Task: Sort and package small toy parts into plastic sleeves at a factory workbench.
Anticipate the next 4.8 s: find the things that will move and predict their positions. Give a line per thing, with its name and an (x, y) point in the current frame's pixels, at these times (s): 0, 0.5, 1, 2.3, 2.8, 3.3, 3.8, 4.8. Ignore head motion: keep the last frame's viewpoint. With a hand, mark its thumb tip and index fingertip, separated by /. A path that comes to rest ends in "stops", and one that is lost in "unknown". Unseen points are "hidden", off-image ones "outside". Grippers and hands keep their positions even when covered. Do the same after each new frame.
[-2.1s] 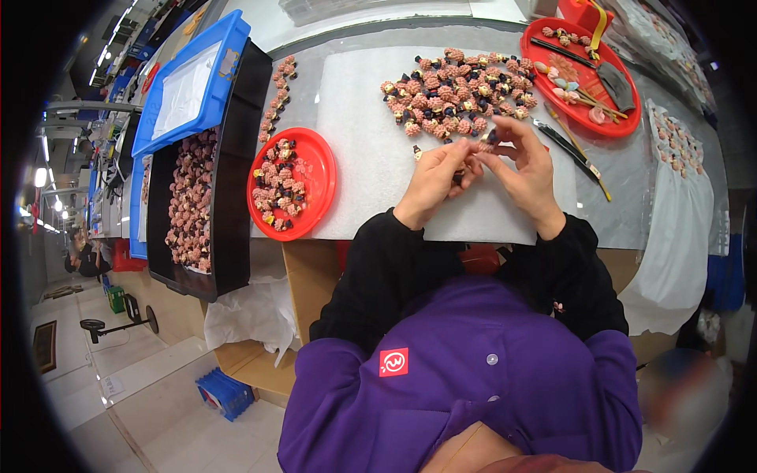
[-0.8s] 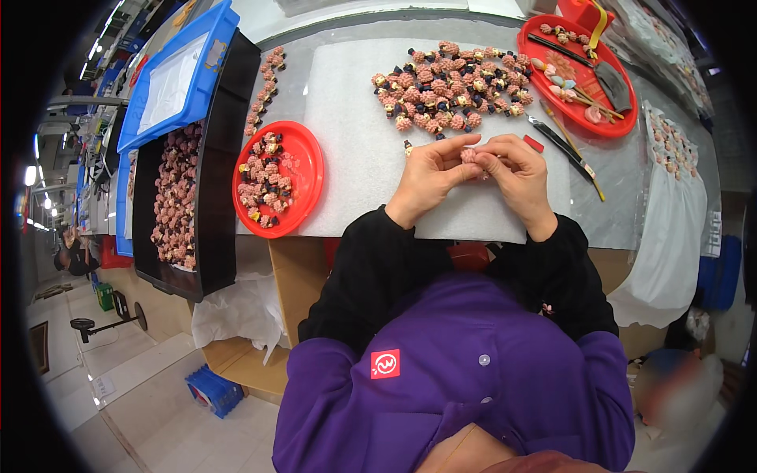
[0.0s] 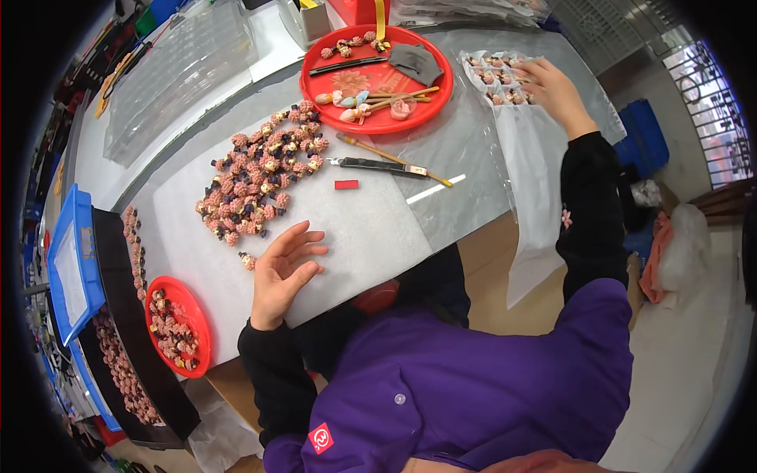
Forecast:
pink-haired toy figurine: (520, 80) (543, 93) (543, 92) (547, 91) hidden hidden hidden hidden
pink-haired toy figurine: (247, 260) (247, 260) (247, 260) (247, 260) (269, 248) (293, 234) (276, 245) hidden
left hand: (317, 265)/(307, 223) (315, 262)/(306, 225) (313, 283)/(312, 265) (292, 270)/(291, 260) (270, 254)/(263, 240) (283, 236)/(282, 219) (259, 237)/(270, 216) (271, 234)/(283, 229)
right hand: (527, 85)/(522, 66) (543, 92)/(544, 87) (547, 98)/(541, 89) (549, 90)/(549, 89) (405, 130)/(390, 114) (300, 239)/(290, 220) (298, 199)/(286, 191) (294, 244)/(286, 230)

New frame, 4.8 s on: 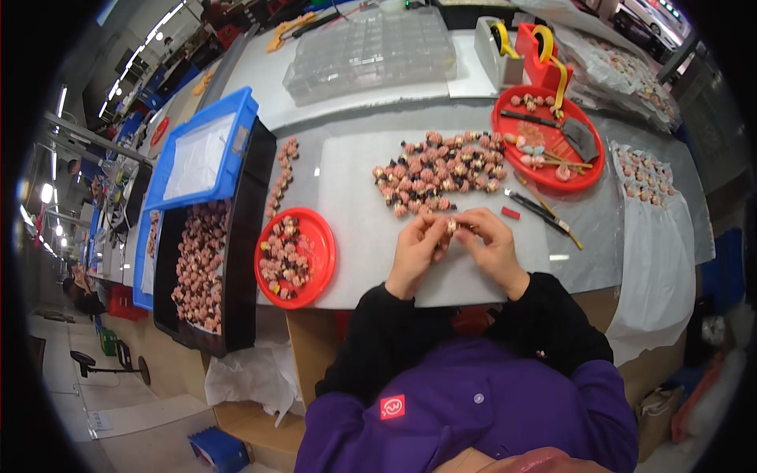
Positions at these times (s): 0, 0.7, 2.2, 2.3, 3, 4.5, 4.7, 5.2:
pink-haired toy figurine: hidden (437, 227) hidden hidden (612, 164) hidden hidden hidden
pink-haired toy figurine: (453, 226) (464, 234) hidden hidden (608, 170) hidden hidden hidden
left hand: (440, 220)/(448, 221) (449, 227)/(449, 210) (453, 231)/(448, 207) (452, 232)/(447, 207) (445, 233)/(441, 209) (457, 232)/(455, 217) (456, 234)/(454, 219) (462, 233)/(462, 222)
right hand: (457, 236)/(456, 222) (468, 231)/(469, 214) (461, 242)/(447, 222) (459, 242)/(446, 224) (609, 184)/(609, 160) (662, 188)/(666, 175) (596, 171)/(593, 153) (489, 178)/(485, 157)

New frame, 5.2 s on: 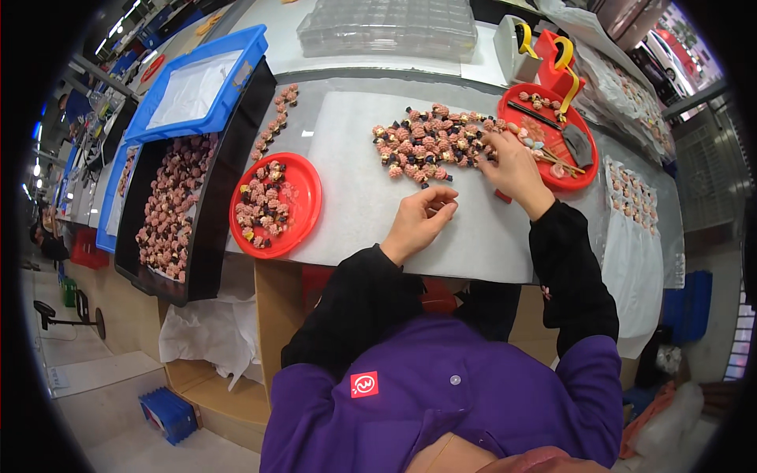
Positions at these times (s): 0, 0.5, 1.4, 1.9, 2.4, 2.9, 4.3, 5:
pink-haired toy figurine: (488, 151) (459, 190) (450, 191) (441, 196) (435, 196) (429, 196) (433, 200) hidden
pink-haired toy figurine: hidden hidden hidden (465, 160) (453, 193) (457, 197) stops
thin wooden brush: (542, 202) (542, 202) (542, 202) (542, 202) (542, 202) (542, 202) hidden (528, 167)
left hand: (453, 207)/(454, 197) (448, 197)/(450, 181) (441, 192)/(446, 174) (433, 182)/(446, 177) (442, 187)/(452, 187) (451, 203)/(451, 189) (450, 197)/(456, 186) (452, 202)/(459, 188)
right hand: (487, 160)/(487, 140) (457, 197)/(458, 185) (455, 205)/(472, 172) (461, 175)/(465, 159) (456, 200)/(459, 185) (466, 207)/(475, 181) (552, 184)/(542, 172) (492, 179)/(485, 179)

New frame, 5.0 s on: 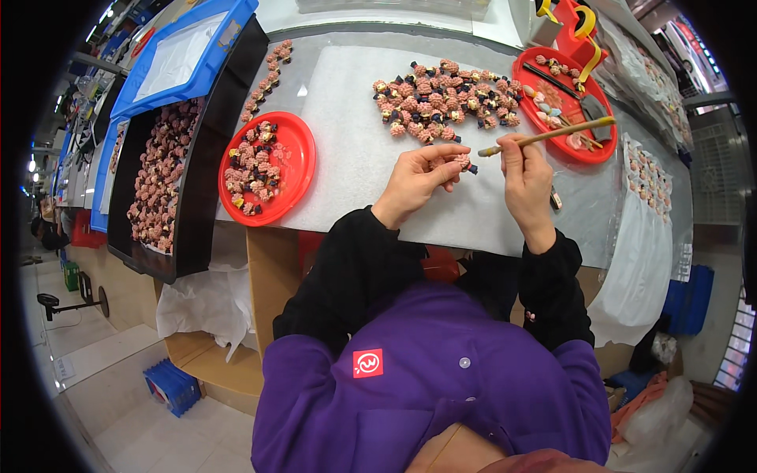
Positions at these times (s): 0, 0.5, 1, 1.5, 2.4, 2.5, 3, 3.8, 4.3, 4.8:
pink-haired toy figurine: hidden hidden (444, 164) (449, 161) (623, 176) (645, 193) (633, 199) stops
pink-haired toy figurine: (465, 164) (465, 164) (468, 164) (480, 182) (619, 182) (646, 200) (639, 193) hidden hidden hidden
thin wooden brush: (546, 135) (567, 161) (555, 176) stops
left hand: (461, 167)/(469, 152) (461, 167)/(469, 151) (461, 166)/(469, 150) (460, 167)/(465, 147) (464, 184)/(468, 153) (466, 183)/(470, 154) (462, 183)/(467, 158) (459, 150)/(474, 140) (444, 158)/(453, 150) (438, 150)/(450, 141)
right hand: (507, 145)/(498, 144) (576, 150)/(568, 135) (525, 167)/(524, 152) (484, 169)/(485, 165) (609, 189)/(614, 168) (634, 201)/(637, 183) (631, 194)/(634, 186) (546, 185)/(543, 170) (460, 179)/(462, 162) (461, 174)/(465, 149)

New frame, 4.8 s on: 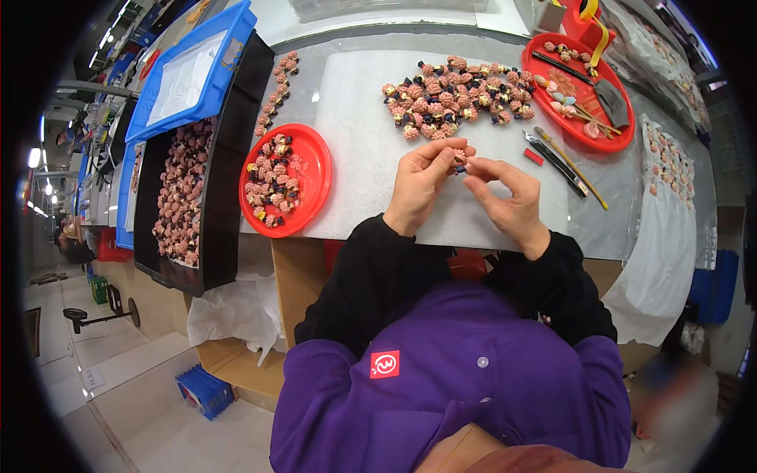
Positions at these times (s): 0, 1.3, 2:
pink-haired toy figurine: hidden (476, 164) (485, 179)
left hand: (453, 150)/(465, 140) (469, 166)/(475, 149) (475, 174)/(472, 145)

